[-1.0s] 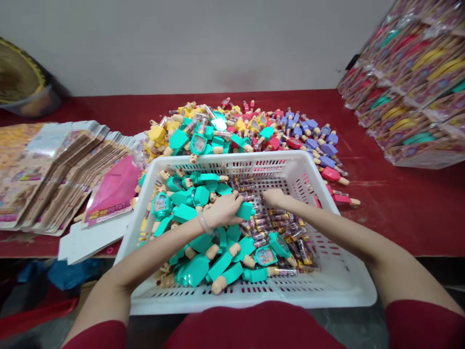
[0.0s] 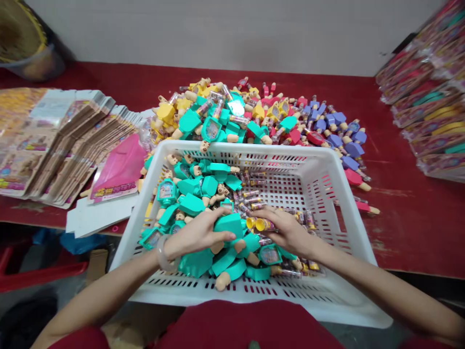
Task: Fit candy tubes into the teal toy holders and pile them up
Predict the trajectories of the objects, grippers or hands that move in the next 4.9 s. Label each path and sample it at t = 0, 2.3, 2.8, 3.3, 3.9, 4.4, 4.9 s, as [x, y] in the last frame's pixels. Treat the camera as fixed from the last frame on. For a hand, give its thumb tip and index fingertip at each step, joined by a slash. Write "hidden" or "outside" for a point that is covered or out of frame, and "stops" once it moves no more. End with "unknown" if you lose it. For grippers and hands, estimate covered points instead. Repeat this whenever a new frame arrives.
teal toy holder: [229, 226] [201, 135] stops
candy tube with yellow cap: [253, 223] [223, 130] stops
teal toy holder: [229, 208] [229, 208] [246, 204] [246, 216] [243, 223] [248, 233] [249, 242]
candy tube with yellow cap: [264, 225] [285, 197] [274, 201] [270, 210] [267, 223] [270, 235] [270, 239]
left hand: [238, 236]/[236, 214] [234, 176]/[222, 167] [245, 215]/[241, 197] [249, 233]/[245, 204] [249, 224]/[244, 219] [253, 241]/[254, 223] [258, 245]/[254, 243]
right hand: [264, 229]/[250, 216] [271, 201]/[288, 206] [270, 205]/[269, 200] [261, 218]/[261, 214] [263, 228]/[261, 225] [270, 231]/[268, 232] [271, 236]/[269, 240]

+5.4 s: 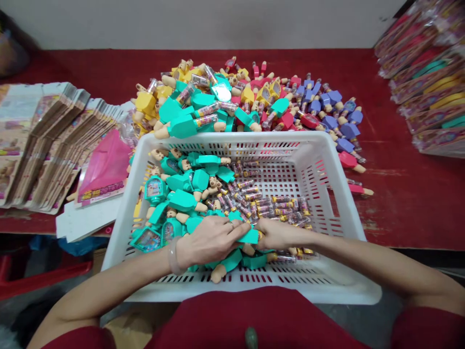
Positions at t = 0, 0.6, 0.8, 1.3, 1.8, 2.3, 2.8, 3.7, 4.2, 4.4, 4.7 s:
teal toy holder: [246, 235] [196, 117] hidden hidden hidden hidden hidden hidden hidden hidden hidden
candy tube with yellow cap: [262, 236] [219, 110] hidden hidden hidden hidden hidden hidden hidden hidden hidden
teal toy holder: [226, 174] [226, 174] [227, 179] [232, 199] [225, 225] [226, 246] [237, 231] [224, 221] [229, 206] [198, 116] [191, 102]
candy tube with yellow cap: hidden hidden hidden [258, 192] [250, 224] [251, 226] [253, 229] [245, 217] [251, 209] [223, 109] [219, 97]
left hand: [240, 240]/[249, 228] [216, 129]/[208, 114] [236, 169]/[233, 172] [235, 187]/[239, 198] [234, 235]/[230, 227] [239, 242]/[233, 248] [230, 235]/[237, 225] [232, 229]/[234, 221] [215, 200]/[228, 195] [207, 132]/[207, 110] [235, 165]/[226, 161]
right hand: [259, 248]/[263, 247] [253, 188]/[252, 188] [247, 193]/[247, 191] [265, 197]/[259, 188] [243, 229]/[246, 220] [251, 234]/[253, 234] [247, 249]/[257, 246] [244, 221]/[243, 213] [246, 191]/[243, 211] [260, 167]/[257, 166] [258, 178]/[256, 174]

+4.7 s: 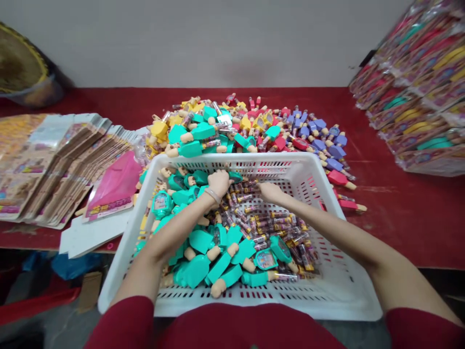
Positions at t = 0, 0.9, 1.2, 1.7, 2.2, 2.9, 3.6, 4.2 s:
teal toy holder: [234, 176] [225, 231] [229, 243] [232, 233] [215, 155] [241, 146] stops
candy tube with yellow cap: hidden [247, 228] [250, 233] [254, 240] [241, 150] [241, 133] stops
teal toy holder: [222, 186] [222, 186] [222, 186] [222, 186] [222, 186] [236, 205] [240, 234] [243, 227]
candy tube with yellow cap: hidden hidden hidden hidden hidden [258, 203] [258, 234] [257, 228]
left hand: [236, 182]/[228, 178] [233, 241]/[233, 227] [237, 255]/[231, 249] [231, 237]/[231, 229] [218, 166]/[216, 152] [230, 201]/[229, 207] [238, 242]/[241, 231] [227, 222]/[244, 217]
right hand: [257, 194]/[255, 190] [245, 236]/[241, 223] [247, 253]/[238, 244] [244, 227]/[246, 247] [248, 179]/[247, 185] [261, 209]/[254, 200] [256, 240]/[259, 240] [251, 244]/[256, 240]

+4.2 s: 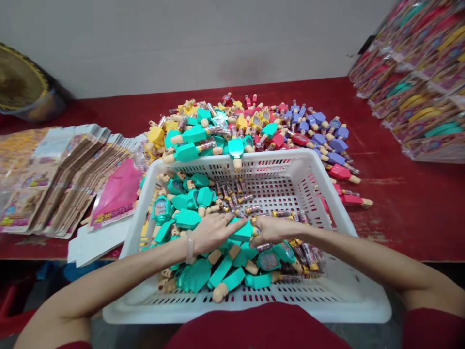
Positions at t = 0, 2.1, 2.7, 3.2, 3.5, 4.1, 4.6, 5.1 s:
teal toy holder: hidden hidden [228, 226] [228, 242] [232, 249] [238, 253] [223, 213] hidden
candy tube with yellow cap: hidden hidden [251, 210] [251, 223] [252, 232] [253, 254] [245, 205] hidden
teal toy holder: hidden hidden hidden hidden hidden hidden [245, 259] [238, 237]
left hand: [225, 226]/[243, 220] [243, 227]/[235, 219] [229, 226]/[229, 214] [231, 246]/[233, 232] [232, 246]/[230, 254] [228, 254]/[240, 245] [222, 219]/[224, 206] unknown
right hand: [251, 247]/[256, 242] [257, 210]/[255, 207] [250, 216]/[247, 209] [250, 229]/[251, 234] [250, 237]/[252, 242] [247, 268]/[257, 265] [255, 216]/[255, 204] [271, 214]/[273, 208]

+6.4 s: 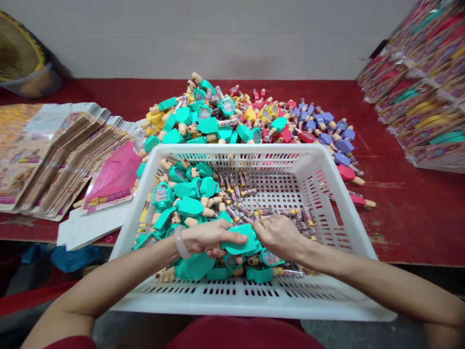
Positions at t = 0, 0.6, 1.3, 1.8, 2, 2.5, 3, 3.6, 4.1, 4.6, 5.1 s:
teal toy holder: hidden hidden hidden [284, 243] [264, 224] [225, 213] [215, 221] [235, 216] [242, 234] [238, 239] [243, 233]
candy tube with yellow cap: hidden hidden hidden hidden hidden hidden [261, 208] [255, 211] [265, 228] [264, 231] [264, 233]
candy tube with yellow cap: hidden hidden hidden hidden hidden hidden hidden [264, 212] [274, 238] [267, 252] [268, 236]
left hand: [250, 241]/[242, 257] [244, 246]/[248, 234] [248, 252]/[251, 244] [239, 178]/[237, 155] [249, 248]/[259, 236] [237, 203]/[233, 204] [227, 198]/[205, 204] [229, 229]/[235, 213] [237, 244]/[238, 226] [244, 241]/[236, 247] [241, 242]/[240, 226]
right hand: [263, 228]/[260, 232] [260, 232]/[259, 231] [262, 245]/[263, 243] [289, 254]/[283, 231] [263, 229]/[263, 219] [269, 204]/[266, 201] [265, 217]/[261, 202] [262, 216]/[253, 205] [275, 235]/[256, 220] [268, 248]/[253, 227] [269, 234]/[254, 220]

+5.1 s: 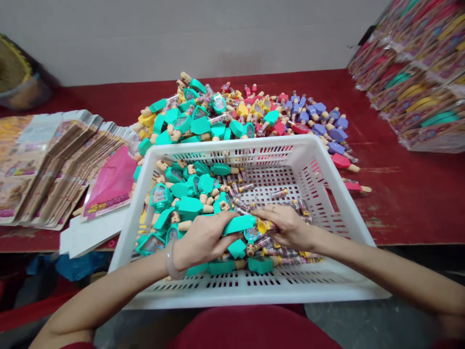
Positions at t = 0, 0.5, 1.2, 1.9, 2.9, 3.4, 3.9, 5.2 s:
teal toy holder: [239, 225] [239, 231] [241, 230] [201, 137] stops
candy tube with yellow cap: [260, 224] [259, 226] [261, 226] [222, 133] stops
candy tube with yellow cap: [264, 227] [262, 233] [266, 215] [284, 190] [267, 222] hidden hidden [267, 240]
teal toy holder: [252, 234] hidden hidden [252, 230] [243, 226] [245, 244] [246, 247] [247, 240]
left hand: [239, 234]/[237, 219] [244, 241]/[242, 227] [236, 235]/[242, 223] [262, 228]/[249, 222] [246, 242]/[241, 226] [252, 243]/[244, 253] [252, 243]/[245, 256] [251, 249]/[248, 235]
right hand: [265, 225]/[250, 212] [263, 234]/[253, 227] [254, 231]/[263, 231] [269, 195]/[279, 200] [267, 225]/[266, 224] [267, 230]/[267, 235] [266, 236]/[266, 239] [264, 251]/[267, 248]

